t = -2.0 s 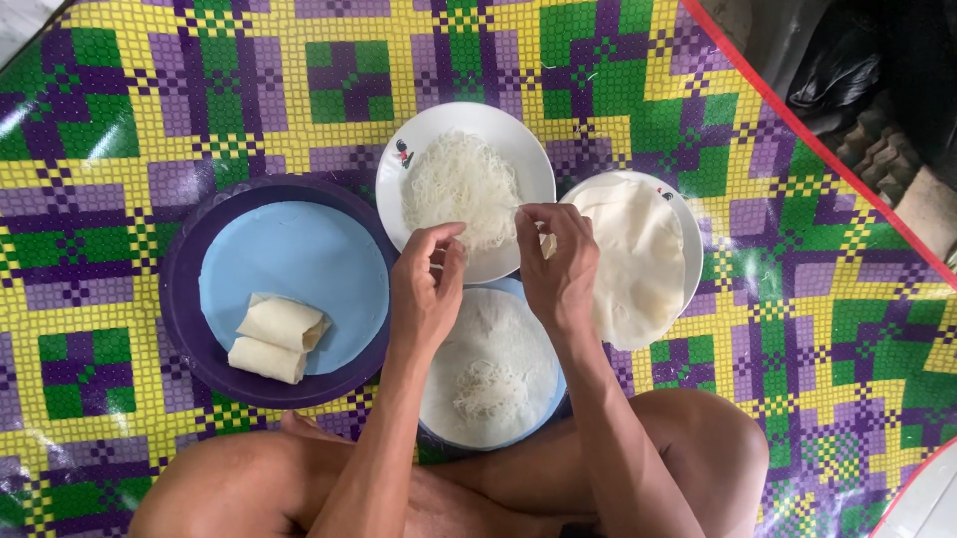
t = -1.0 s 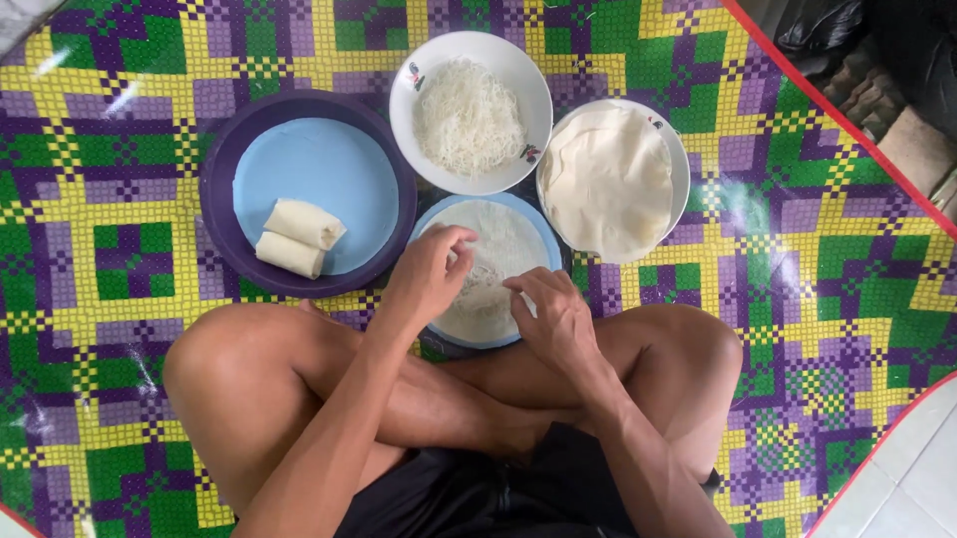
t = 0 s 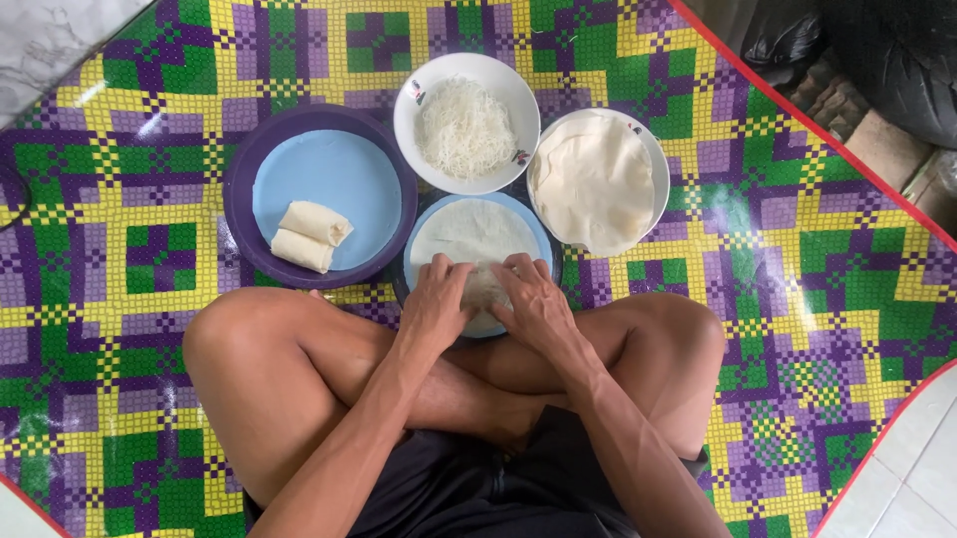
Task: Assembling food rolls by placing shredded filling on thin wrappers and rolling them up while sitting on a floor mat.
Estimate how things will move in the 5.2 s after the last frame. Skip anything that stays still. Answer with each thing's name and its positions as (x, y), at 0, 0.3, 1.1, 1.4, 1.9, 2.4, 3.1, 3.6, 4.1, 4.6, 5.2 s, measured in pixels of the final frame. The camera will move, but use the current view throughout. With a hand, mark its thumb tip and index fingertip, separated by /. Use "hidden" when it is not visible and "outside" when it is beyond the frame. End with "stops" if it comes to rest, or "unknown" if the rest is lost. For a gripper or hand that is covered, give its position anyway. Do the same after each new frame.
small clump of shredded white filling: (481, 288) (479, 285) (477, 279) (479, 273) (456, 286) (456, 286) (456, 286) (456, 286) (456, 286) (471, 292) (471, 286)
left hand: (472, 302)/(466, 274) (473, 295)/(465, 276) (457, 297)/(461, 264) (462, 284)/(459, 261) (462, 269)/(457, 272) (415, 187)/(424, 172) (406, 168)/(418, 154) (416, 171)/(429, 162) (442, 251)/(452, 241) (465, 298)/(465, 281) (469, 291)/(456, 270)
right hand: (495, 303)/(493, 274) (490, 307)/(488, 260) (494, 299)/(493, 264) (494, 290)/(490, 259) (511, 264)/(503, 261) (462, 199)/(468, 191) (470, 158)/(465, 157) (481, 183)/(481, 178) (485, 283)/(486, 280) (491, 297)/(482, 279) (498, 293)/(489, 268)

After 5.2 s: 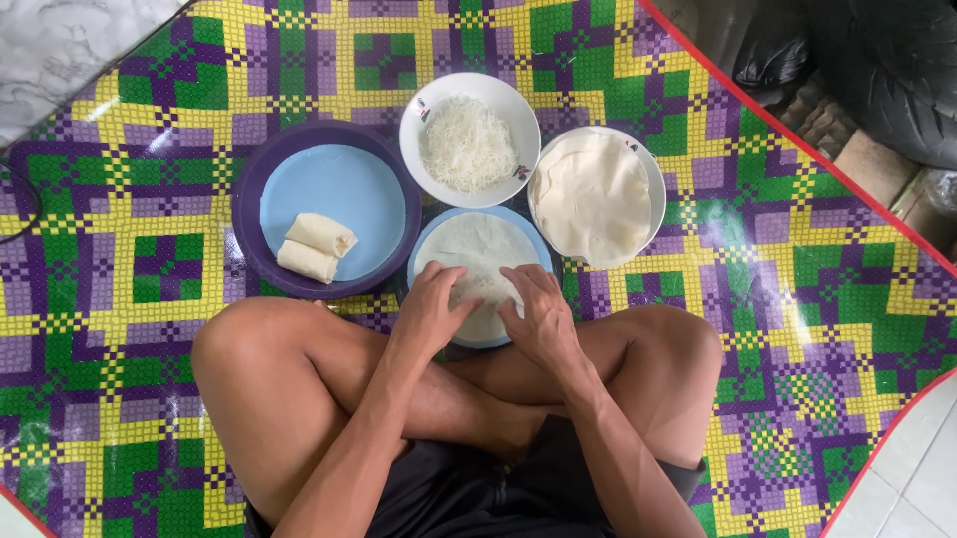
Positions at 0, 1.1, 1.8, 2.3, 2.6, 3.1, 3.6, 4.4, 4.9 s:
small clump of shredded white filling: (483, 290) (455, 287) (455, 287) (455, 287) (455, 287) (478, 302) (477, 298) (473, 302) (465, 302)
left hand: (478, 298)/(465, 278) (420, 186)/(432, 177) (421, 191)/(433, 180) (426, 196)/(436, 187) (444, 218)/(455, 210) (470, 308)/(470, 289) (468, 303)/(465, 283) (467, 312)/(461, 290) (445, 281)/(446, 284)
right hand: (507, 299)/(497, 275) (468, 176)/(464, 180) (468, 181)/(464, 176) (492, 213)/(494, 207) (487, 287)/(472, 283) (494, 307)/(487, 284) (493, 301)/(490, 282) (489, 309)/(479, 284) (463, 310)/(469, 288)

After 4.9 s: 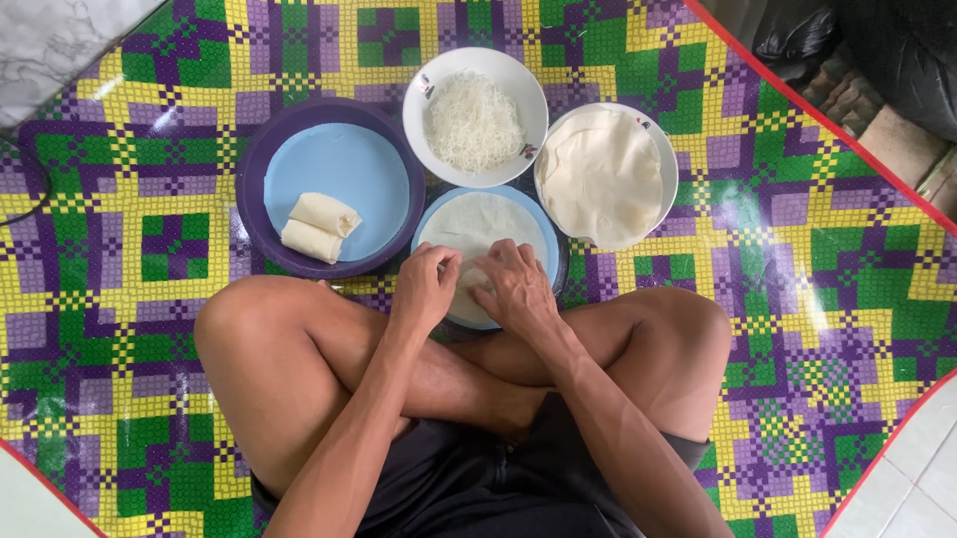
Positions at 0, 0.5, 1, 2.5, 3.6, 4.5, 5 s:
left hand: (457, 259)/(458, 262) (441, 248)/(445, 244) (444, 246)/(447, 243) (447, 252)/(452, 245) (462, 266)/(462, 241) (470, 275)/(467, 254) (461, 271)/(469, 249)
right hand: (475, 289)/(481, 266) (477, 276)/(468, 260) (481, 286)/(475, 263) (490, 283)/(471, 260) (483, 284)/(487, 254) (502, 276)/(496, 257) (515, 268)/(498, 255)

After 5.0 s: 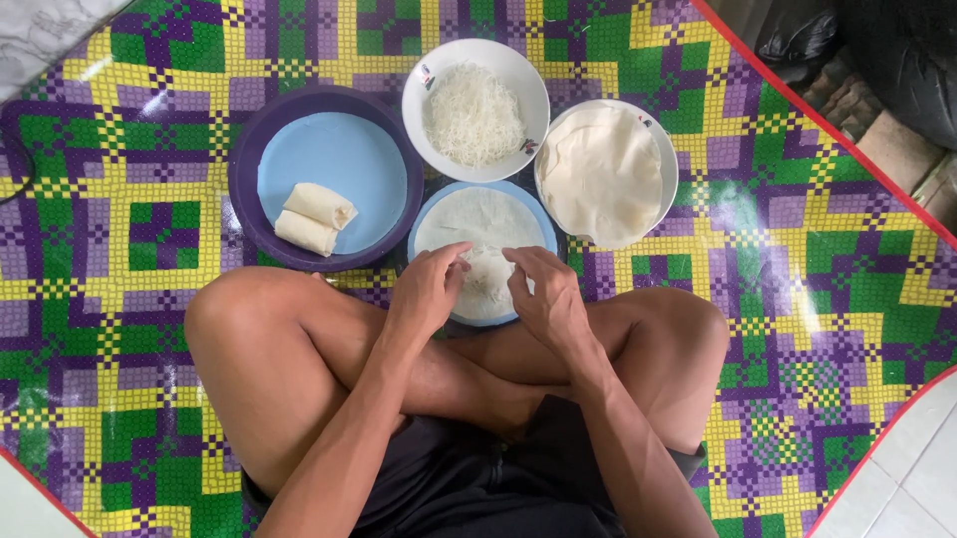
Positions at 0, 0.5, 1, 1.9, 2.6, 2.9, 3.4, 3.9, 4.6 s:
left hand: (461, 272)/(469, 250) (453, 260)/(467, 237) (435, 259)/(446, 247) (470, 296)/(467, 264) (426, 261)/(423, 245) (411, 265)/(412, 236) (473, 299)/(474, 260) (457, 278)/(458, 263) (464, 287)/(460, 255)
right hand: (517, 270)/(499, 256) (483, 285)/(496, 252) (462, 286)/(481, 253) (492, 294)/(484, 261) (522, 270)/(503, 240) (503, 285)/(496, 247) (495, 288)/(488, 262) (511, 281)/(504, 263) (490, 297)/(487, 260)

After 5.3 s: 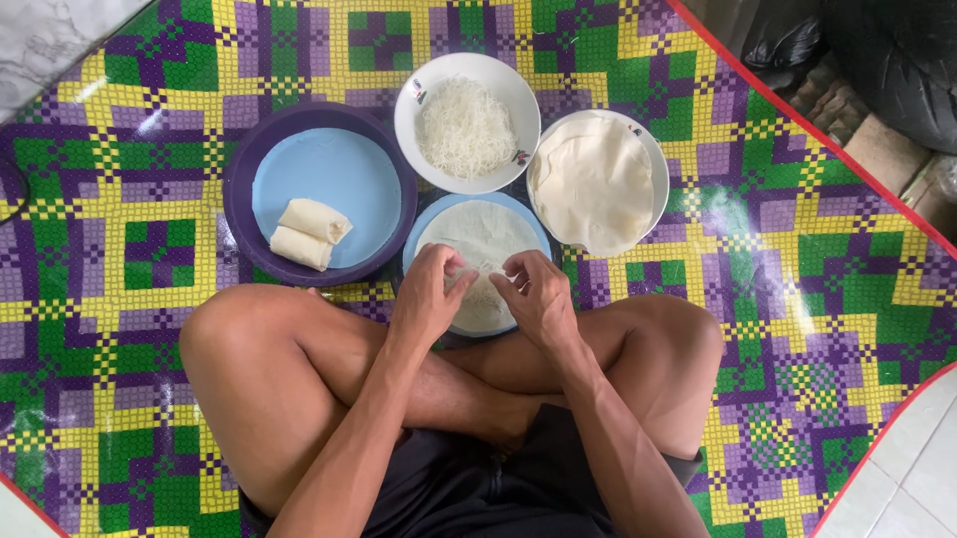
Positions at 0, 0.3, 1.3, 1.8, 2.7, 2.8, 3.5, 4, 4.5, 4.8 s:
left hand: (475, 271)/(463, 267) (482, 273)/(470, 279) (460, 249)/(469, 246) (460, 246)/(464, 239) (470, 302)/(472, 271) (471, 302)/(472, 272) (478, 250)/(473, 234) (459, 172)/(465, 155) stops
right hand: (491, 276)/(503, 271) (495, 275)/(496, 281) (503, 264)/(506, 284) (510, 258)/(519, 286) (514, 294)/(498, 268) (513, 293)/(498, 270) (512, 255)/(520, 277) (485, 185)/(498, 190) (513, 173)/(512, 176) (511, 161)/(505, 168)

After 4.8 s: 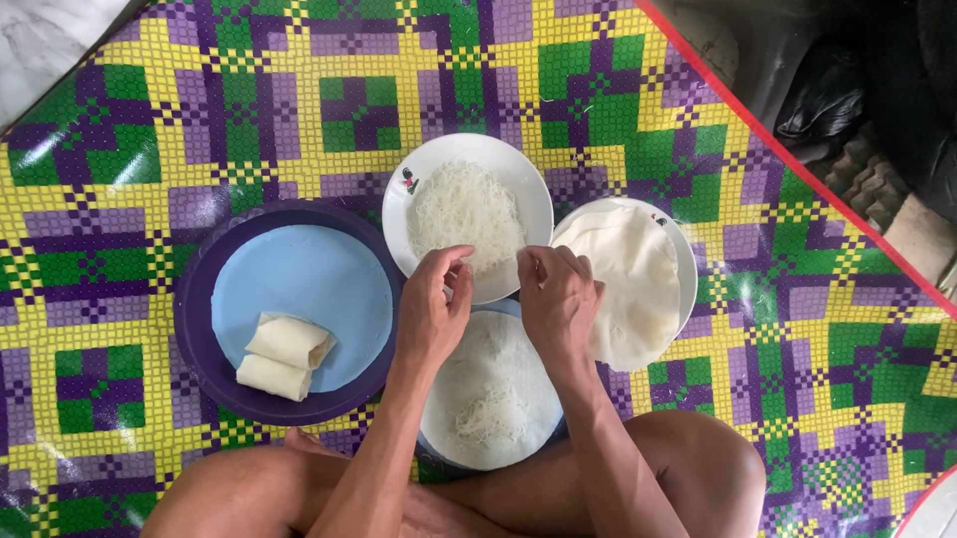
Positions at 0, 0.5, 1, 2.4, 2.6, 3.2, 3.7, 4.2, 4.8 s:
left hand: (468, 267)/(474, 247) (463, 283)/(468, 267) (478, 319)/(472, 301) (457, 259)/(446, 255) (450, 266)/(449, 265) (520, 374)/(515, 366) (481, 379)/(474, 377) (471, 381)/(471, 382) (489, 384)/(482, 386)
right hand: (529, 253)/(521, 258) (551, 318)/(549, 320) (524, 363)/(520, 364) (523, 338)/(512, 320) (527, 339)/(515, 322) (525, 400)/(509, 339) (530, 380)/(525, 371) (537, 374)/(533, 370) (540, 377)/(531, 368)

